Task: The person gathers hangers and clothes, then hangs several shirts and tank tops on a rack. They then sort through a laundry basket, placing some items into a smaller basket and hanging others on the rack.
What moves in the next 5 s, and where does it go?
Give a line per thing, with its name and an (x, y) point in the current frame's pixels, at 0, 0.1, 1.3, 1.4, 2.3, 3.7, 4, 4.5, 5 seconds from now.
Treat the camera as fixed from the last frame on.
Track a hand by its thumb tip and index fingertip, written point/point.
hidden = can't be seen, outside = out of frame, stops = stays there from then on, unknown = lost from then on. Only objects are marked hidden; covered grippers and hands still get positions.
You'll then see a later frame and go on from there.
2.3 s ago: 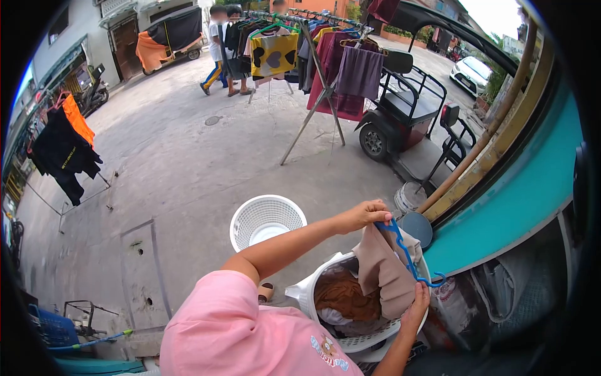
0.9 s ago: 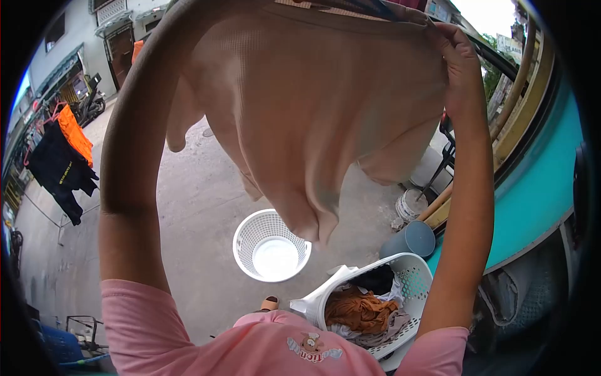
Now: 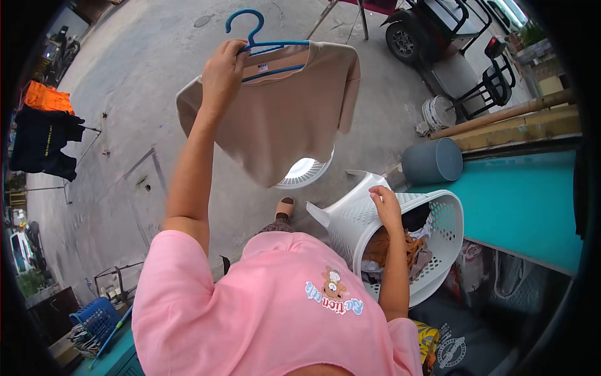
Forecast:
beige shirt: (277, 115) (281, 117) (291, 164) stops
blue hanger: (255, 47) (257, 57) (292, 138) stops
rust-brown tank top: (390, 249) (390, 249) (390, 249) (390, 249) (405, 259) (490, 305) (489, 324) (445, 298) (462, 298)
left hand: (247, 51)/(246, 46) (251, 61)/(250, 56) (256, 128)/(252, 125) (264, 160)/(262, 157) (406, 245)/(409, 239) (459, 174)/(456, 178) (552, 230)/(556, 223) (483, 272)/(492, 260) (426, 290)/(428, 274)
right hand: (375, 193)/(375, 191) (373, 196)/(374, 194) (387, 195)/(386, 189) (413, 211)/(413, 203) (428, 304)/(430, 301) (521, 340)/(524, 328) (532, 323)/(533, 314) (473, 275)/(478, 262) (497, 304)/(503, 288)

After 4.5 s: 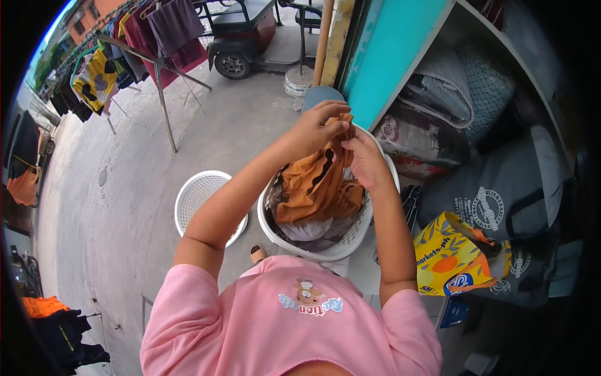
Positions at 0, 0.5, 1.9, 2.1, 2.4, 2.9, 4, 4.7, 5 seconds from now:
rust-brown tank top: (319, 183) (345, 165) (362, 122) (385, 127) (412, 133) (345, 181) (322, 181) (300, 180) (292, 180)
black hanger: hidden hidden hidden hidden hidden (406, 223) (377, 163) (349, 145) (345, 139)
left hand: (342, 125)/(345, 109) (339, 199)/(333, 187) outside unknown
right hand: (345, 138)/(339, 126) (393, 120)/(381, 105) outside unknown

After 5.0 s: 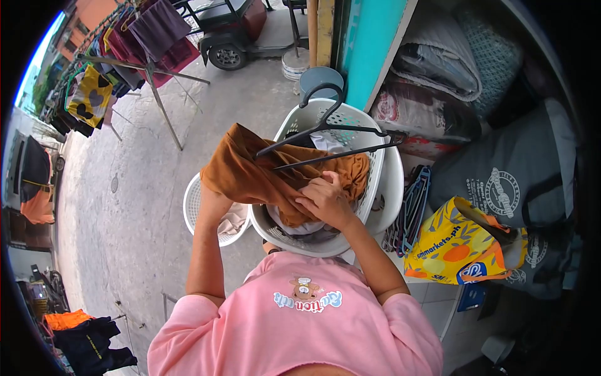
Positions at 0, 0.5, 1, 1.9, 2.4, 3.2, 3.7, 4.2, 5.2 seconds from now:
rust-brown tank top: (272, 179) (290, 179) (264, 143) (109, 133) (139, 182) (160, 200) (180, 201) (202, 210) (204, 196)
black hanger: (323, 129) (287, 142) (257, 71) (112, 147) (89, 168) (116, 202) (154, 206) (197, 200) (185, 202)
left hand: (244, 175)/(233, 158) (208, 183)/(204, 173) (161, 140)/(157, 121) (43, 196)/(39, 191) (88, 188)/(89, 184) (118, 217)/(118, 214) (157, 222)/(155, 218) (198, 217)/(197, 217) (186, 219)/(185, 215)
right hand: (301, 199)/(305, 189) (382, 165)/(383, 168) (353, 88)/(333, 56) unknown

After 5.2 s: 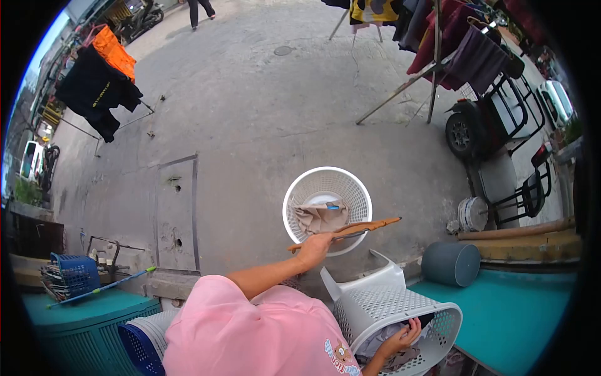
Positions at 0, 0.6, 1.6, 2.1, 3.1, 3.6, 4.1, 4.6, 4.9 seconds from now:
rust-brown tank top: (352, 230) (332, 226) (353, 284) stops
black hanger: (349, 234) (335, 218) hidden hidden hidden hidden hidden hidden hidden
pale lavender top with black lining: (380, 340) (380, 340) (380, 340) (397, 340) outside (436, 361) outside outside outside
left hand: (330, 242)/(333, 238) (319, 221)/(322, 215) (374, 263)/(381, 256) (390, 338)/(405, 331) (485, 343)/(495, 335) (398, 331)/(402, 329) outside (429, 374)/(435, 368) outside
right hand: (408, 326)/(411, 320) (395, 306)/(396, 300) (416, 358)/(419, 356) (408, 336)/(411, 336) unknown

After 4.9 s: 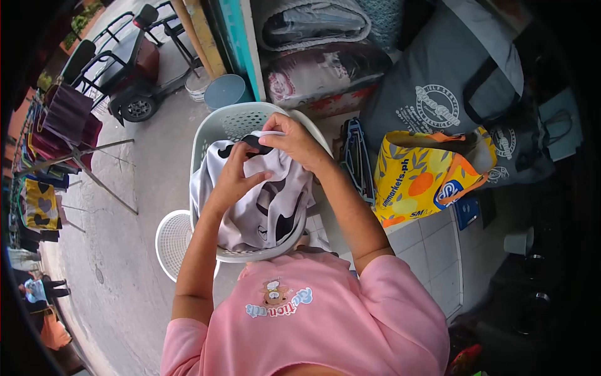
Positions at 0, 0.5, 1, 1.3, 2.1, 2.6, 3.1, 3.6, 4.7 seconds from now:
pale lavender top with black lining: (252, 197) (248, 192) (243, 189) (241, 191) (231, 197) (184, 241) (153, 273) (133, 294) (124, 272)
light blue hanger: hidden (352, 141) (366, 144) (348, 137) (254, 100) (175, 166) (121, 230) (94, 274) (90, 239)
left hand: (271, 173)/(260, 152) (220, 148)/(225, 141) (209, 141)/(216, 137) (206, 141)/(213, 136) (164, 140)/(155, 133) unknown
right hand: (261, 141)/(264, 136) (347, 157)/(353, 152) (368, 163)/(370, 160) (367, 168)/(365, 163) (272, 124)/(274, 112) unknown

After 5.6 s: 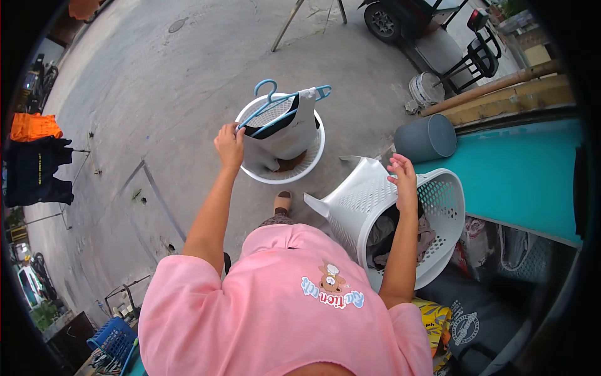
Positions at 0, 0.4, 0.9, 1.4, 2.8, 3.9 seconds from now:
pale lavender top with black lining: (285, 132) (284, 155) stops
light blue hanger: (272, 103) (276, 135) stops
taupe knit garment: (423, 235) (423, 235) (423, 235) (424, 252) (483, 250) (427, 248)
left hand: (244, 130)/(237, 124) (248, 162)/(236, 152) (416, 201)/(421, 196) (415, 258)/(415, 248) (539, 253)/(533, 256) (415, 235)/(419, 229)
right hand: (396, 164)/(394, 155) (431, 229)/(431, 222) (434, 288)/(435, 283) (430, 287)/(437, 282) (509, 271)/(507, 261) (414, 267)/(427, 251)

